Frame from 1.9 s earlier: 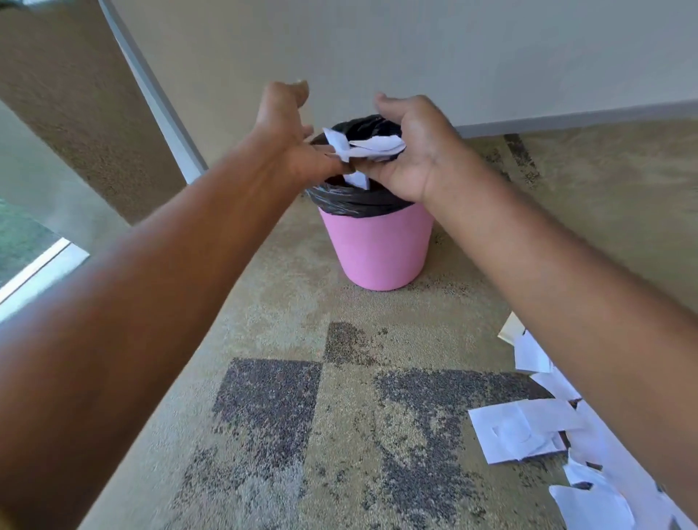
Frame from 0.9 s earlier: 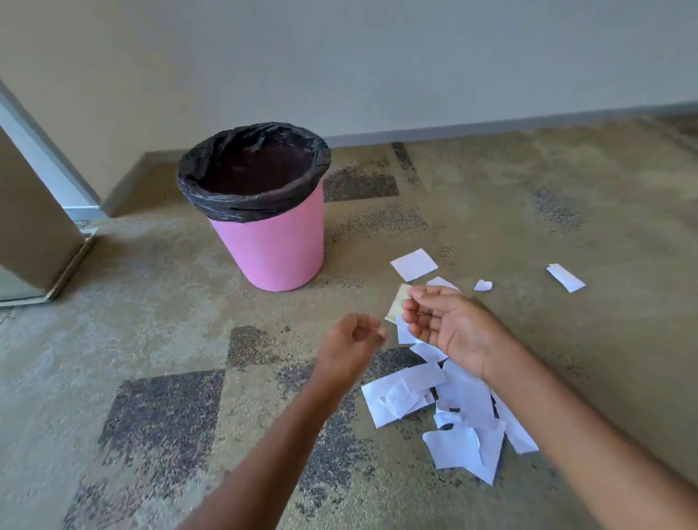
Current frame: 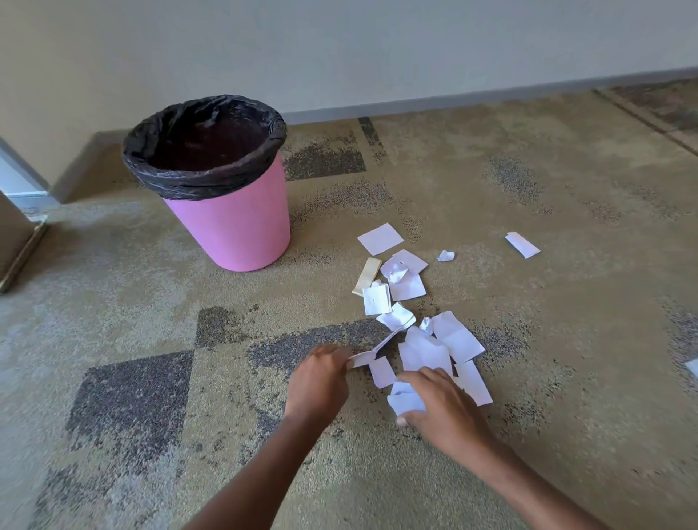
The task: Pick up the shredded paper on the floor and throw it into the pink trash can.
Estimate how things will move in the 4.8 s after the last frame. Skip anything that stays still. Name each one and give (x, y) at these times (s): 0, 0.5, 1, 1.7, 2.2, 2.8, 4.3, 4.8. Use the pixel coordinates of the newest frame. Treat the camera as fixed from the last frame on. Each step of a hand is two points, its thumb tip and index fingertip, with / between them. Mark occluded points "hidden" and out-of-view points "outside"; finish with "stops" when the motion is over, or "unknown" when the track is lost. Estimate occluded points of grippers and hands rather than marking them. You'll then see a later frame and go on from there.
bunch of white paper scraps: (384, 369) (369, 361) (374, 360) (359, 339) (266, 169) hidden hidden hidden
bunch of white paper scraps: (453, 350) (453, 350) (453, 350) (453, 350) (453, 350) (453, 350) (449, 365) (440, 367)
left hand: (340, 359)/(347, 365) (338, 373)/(343, 375) (365, 364)/(368, 356) (354, 338)/(350, 333) (255, 189)/(258, 181) (162, 84)/(200, 134) (450, 411)/(429, 372) (433, 404)/(425, 388)
right hand: (397, 417)/(397, 376) (391, 382)/(384, 369) (400, 358)/(379, 349) (367, 326)/(358, 317) (283, 155)/(267, 153) (227, 87)/(240, 115) (460, 396)/(472, 377) (432, 377)/(430, 372)

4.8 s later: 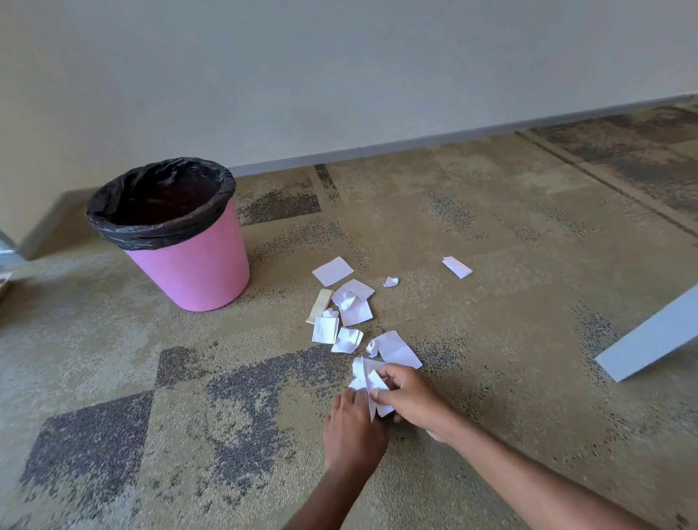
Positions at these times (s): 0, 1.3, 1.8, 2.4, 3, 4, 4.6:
bunch of white paper scraps: (376, 380) (383, 380) (332, 391) (319, 388) (133, 213) hidden hidden
left hand: (374, 415)/(369, 403) (364, 400)/(362, 399) (311, 400)/(313, 408) (313, 390)/(315, 392) (189, 227)/(202, 224) (142, 165)/(158, 172) (311, 312)/(308, 300)
right hand: (372, 390)/(370, 386) (403, 363)/(388, 346) (388, 376)/(377, 351) (342, 385)/(344, 374) (200, 225)/(202, 214) (197, 173)/(196, 176) (357, 308)/(354, 304)

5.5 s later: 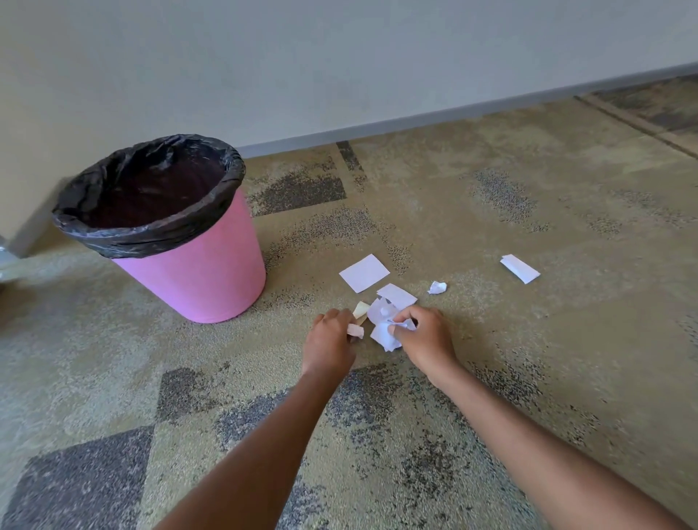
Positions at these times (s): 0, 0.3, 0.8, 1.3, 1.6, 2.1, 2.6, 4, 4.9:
bunch of white and cream paper scraps: (380, 323) (367, 315) (351, 302) (271, 217) (163, 155) (158, 212) hidden hidden hidden
left hand: (349, 337)/(350, 325) (343, 324)/(341, 318) (339, 309)/(339, 306) (266, 234)/(268, 228) (162, 184)/(182, 169) (81, 128)/(127, 171) (210, 167)/(239, 181) (357, 290)/(354, 283) (343, 297)/(350, 280)
right hand: (391, 328)/(395, 326) (374, 326)/(372, 322) (355, 317)/(353, 309) (282, 237)/(278, 228) (179, 181)/(177, 176) (142, 174)/(175, 136) (277, 221)/(278, 206) (382, 303)/(397, 291) (475, 287)/(473, 281)

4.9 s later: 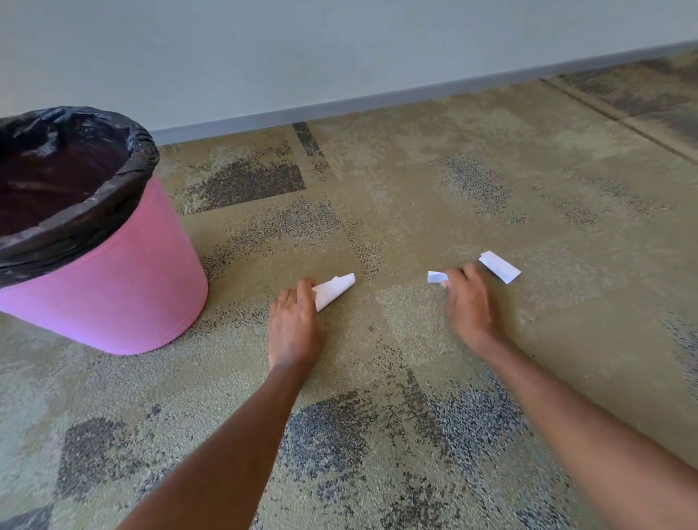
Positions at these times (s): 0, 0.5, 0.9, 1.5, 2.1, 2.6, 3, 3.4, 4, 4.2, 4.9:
flat white paper piece: (333, 291) (333, 290) (326, 298) (319, 314) (320, 314) (317, 313) (327, 310) (265, 258) outside outside hidden
folded white paper strip: (499, 267) (498, 256) (499, 269) (527, 264) (534, 255) (524, 264) (387, 291) (293, 255) outside outside hidden
left hand: (303, 311)/(310, 290) (302, 314)/(310, 287) (297, 323)/(304, 299) (291, 336)/(297, 316) (291, 336)/(297, 314) (288, 332)/(294, 312) (296, 324)/(303, 317) (257, 281)/(264, 271) outside outside (54, 430)/(46, 417)
right hand: (453, 290)/(450, 283) (500, 279)/(484, 266) (481, 297)/(468, 280) (501, 284)/(499, 273) (527, 278)/(528, 261) (506, 268)/(502, 258) (371, 299)/(363, 282) (275, 254)/(269, 237) outside outside (175, 302)/(171, 303)

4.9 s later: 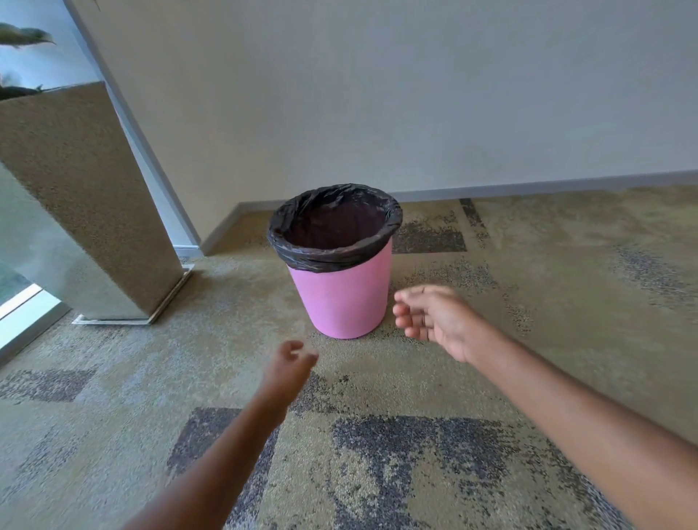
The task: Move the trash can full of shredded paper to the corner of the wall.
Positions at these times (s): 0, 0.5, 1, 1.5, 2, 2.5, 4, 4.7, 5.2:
pink trash can with black liner: (337, 260) (337, 260) (337, 260) (337, 260) (337, 260) (339, 261) (253, 196) (245, 188) (244, 186)
left hand: (316, 358)/(306, 352) (337, 368)/(325, 374) (291, 287)/(304, 306) (193, 152)/(212, 178) (277, 198)/(285, 215) (301, 227)/(294, 251) (208, 159)/(199, 165) (211, 168)/(200, 172) (212, 167)/(203, 173)
right hand: (405, 302)/(398, 303) (399, 327)/(394, 328) (357, 277)/(362, 280) (322, 141)/(335, 161) (346, 199)/(347, 200) (354, 216)/(360, 233) (270, 155)/(284, 165) (262, 157)/(265, 161) (256, 157)/(263, 160)

